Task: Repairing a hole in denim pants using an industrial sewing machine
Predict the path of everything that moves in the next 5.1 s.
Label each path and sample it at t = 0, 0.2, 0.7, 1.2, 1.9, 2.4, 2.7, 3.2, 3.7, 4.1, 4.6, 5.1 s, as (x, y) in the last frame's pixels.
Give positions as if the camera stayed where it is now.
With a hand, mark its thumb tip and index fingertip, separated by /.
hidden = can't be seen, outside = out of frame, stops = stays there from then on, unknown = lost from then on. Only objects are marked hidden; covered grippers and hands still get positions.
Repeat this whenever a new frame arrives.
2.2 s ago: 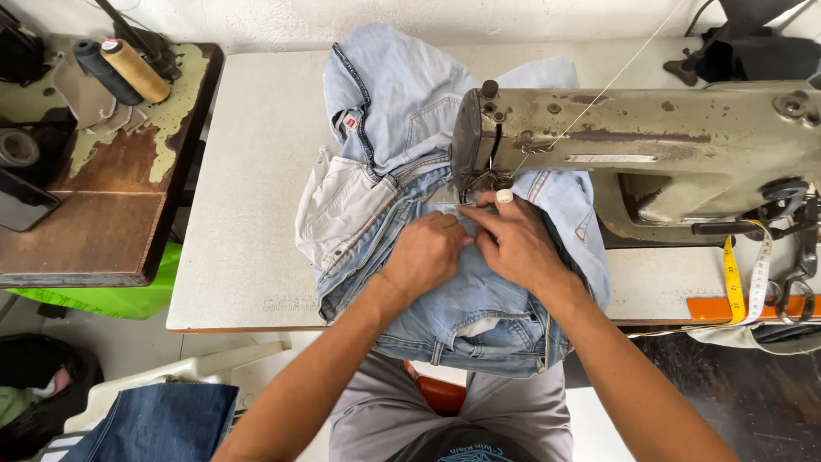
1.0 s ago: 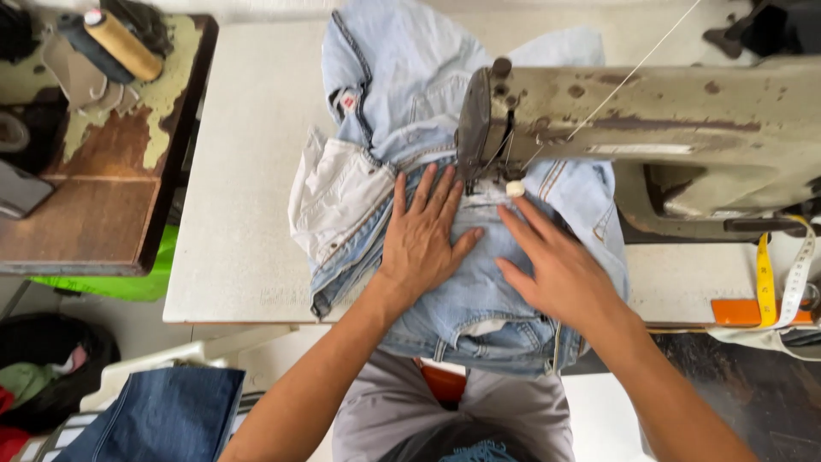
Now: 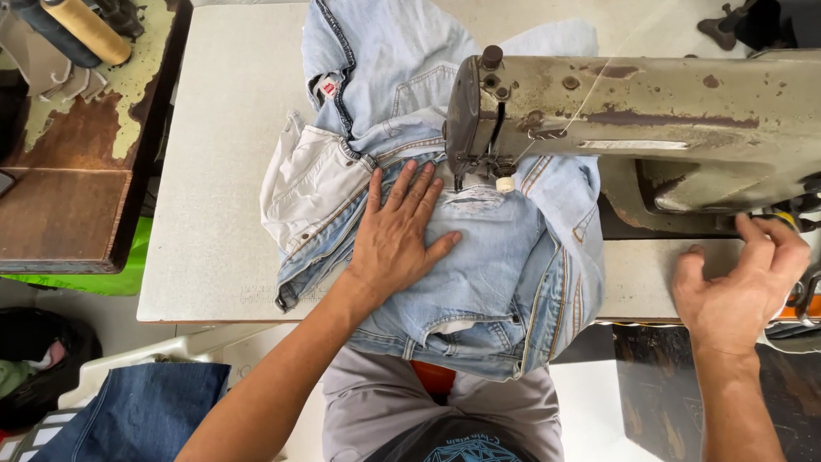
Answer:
left hand: (461, 237)/(441, 177) (459, 230)/(439, 170) (455, 231)/(434, 174) (408, 184)/(307, 123) (424, 179)/(403, 162) (412, 184)/(395, 167) (410, 180)/(392, 166) (403, 184)/(393, 167) (399, 187)/(388, 176) stops
right hand: (707, 248)/(747, 213) (701, 248)/(743, 211) (712, 251)/(723, 220) (472, 237)/(472, 211) (449, 261)/(470, 197) (456, 247)/(466, 196) (507, 239)/(512, 207) (693, 237)/(712, 210) (689, 243)/(729, 204) (689, 247)/(709, 212) (688, 250)/(724, 205) (702, 248)/(709, 212)

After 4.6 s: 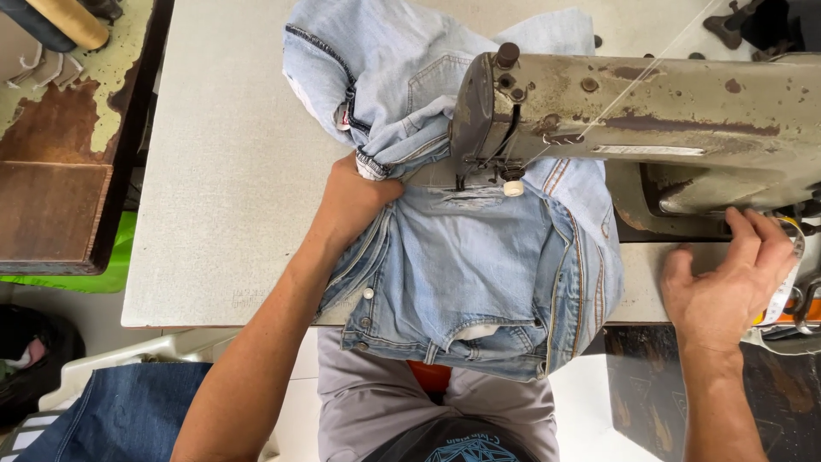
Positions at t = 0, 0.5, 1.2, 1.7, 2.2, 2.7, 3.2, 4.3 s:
left hand: (395, 187)/(385, 174) (394, 186)/(386, 172) (390, 184)/(377, 173) (386, 183)/(374, 172) (384, 186)/(379, 170) (382, 183)/(374, 170) (381, 182)/(373, 166) (375, 184)/(365, 171)
right hand: (695, 255)/(733, 210) (706, 252)/(715, 216) (706, 252)/(715, 216) (698, 257)/(734, 214) (701, 255)/(724, 217) (705, 252)/(713, 216) (710, 257)/(738, 213) (711, 256)/(721, 219)

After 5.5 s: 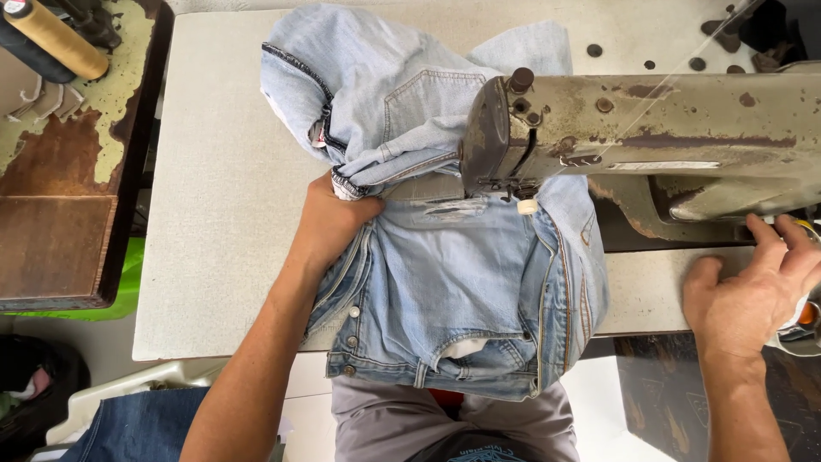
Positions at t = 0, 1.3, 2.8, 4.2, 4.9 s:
light blue denim jeans: (425, 212) (418, 213) (413, 215) (411, 213) (407, 210)
left hand: (377, 204)/(370, 189) (371, 204)/(363, 188) (365, 211)/(361, 190) (360, 206)/(357, 186) (359, 203)/(355, 181)
right hand: (723, 266)/(754, 220) (721, 268)/(754, 221) (723, 270)/(753, 222) (731, 266)/(737, 224) (731, 268)/(757, 222)

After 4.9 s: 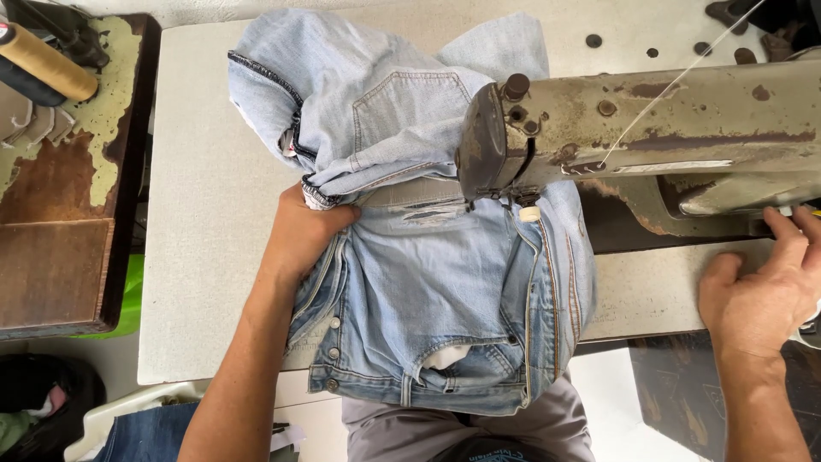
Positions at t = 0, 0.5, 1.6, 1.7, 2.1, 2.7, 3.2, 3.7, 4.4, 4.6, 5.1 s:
light blue denim jeans: (405, 217) (406, 224) (402, 222) (399, 220) (411, 230) (415, 220) (421, 226) (425, 219) (427, 219) stops
left hand: (355, 213)/(350, 191) (353, 225)/(349, 203) (350, 220)/(343, 200) (346, 217)/(333, 197) (517, 302)/(510, 269) (569, 292)/(540, 235) (576, 300)/(548, 239) (580, 296)/(553, 234) (583, 294)/(556, 231) (582, 295)/(556, 231) (582, 308)/(562, 243)
right hand: (745, 262)/(772, 213) (747, 259)/(753, 213) (739, 261)/(780, 213) (739, 263)/(775, 213) (741, 262)/(750, 217) (730, 258)/(773, 211) (730, 256)/(774, 214) (740, 253)/(751, 217) (729, 259)/(769, 213) (740, 255)/(749, 218) (743, 255)/(753, 214)

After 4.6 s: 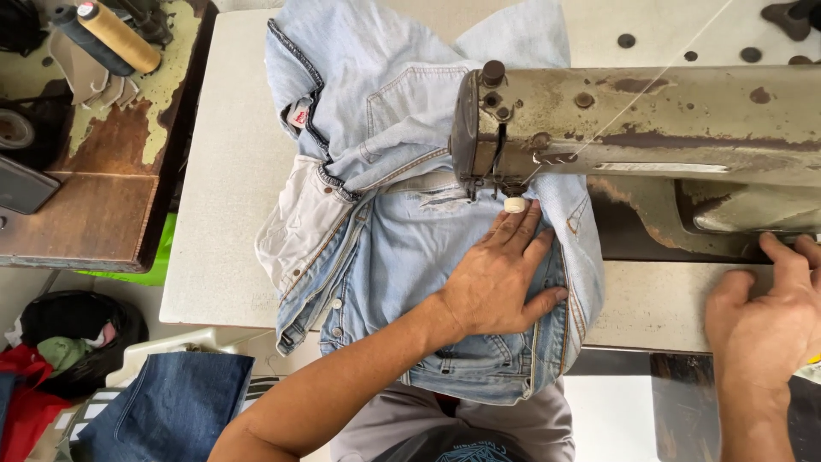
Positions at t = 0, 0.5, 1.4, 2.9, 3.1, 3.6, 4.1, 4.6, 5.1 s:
left hand: (564, 294)/(549, 229) (563, 308)/(553, 241) (429, 255)/(436, 195) (505, 242)/(509, 237) (505, 236)/(509, 221) (516, 235)/(513, 195) (518, 242)/(516, 233) (522, 234)/(516, 234) (525, 238)/(520, 240)
right hand: (754, 278)/(769, 239) (757, 278)/(773, 235) (454, 275)/(483, 231) (746, 273)/(787, 235) (746, 272)/(785, 241) (752, 281)/(781, 240) (758, 273)/(770, 239) (752, 280)/(783, 240) (757, 273)/(757, 240)

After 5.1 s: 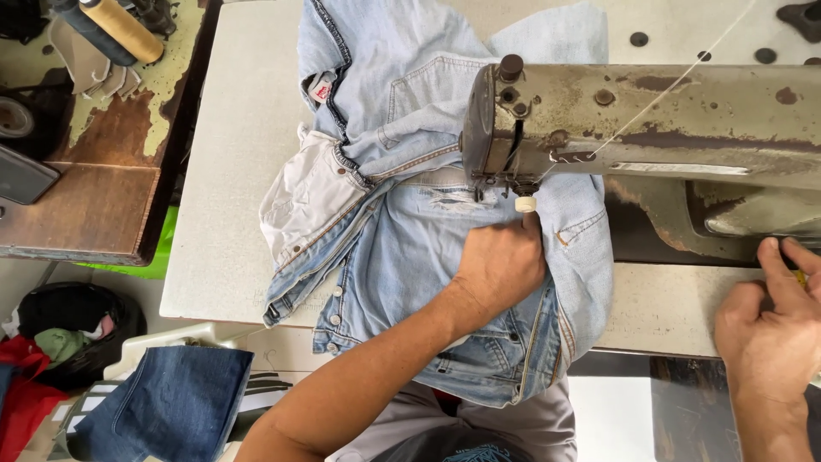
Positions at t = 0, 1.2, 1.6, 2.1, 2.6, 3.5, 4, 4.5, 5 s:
left hand: (531, 237)/(527, 239) (533, 244)/(530, 235) (535, 239)/(539, 236) (537, 245)/(539, 241) (546, 251)/(549, 238) (549, 266)/(548, 251) (459, 211)/(456, 210) (457, 234)/(455, 196) (552, 255)/(544, 213)
right hand: (768, 277)/(768, 244) (765, 291)/(790, 239) (763, 285)/(794, 240) (770, 285)/(772, 241) (765, 290)/(794, 237) (769, 284)/(772, 240) (563, 290)/(543, 255) (484, 275)/(493, 214) (714, 264)/(728, 233)

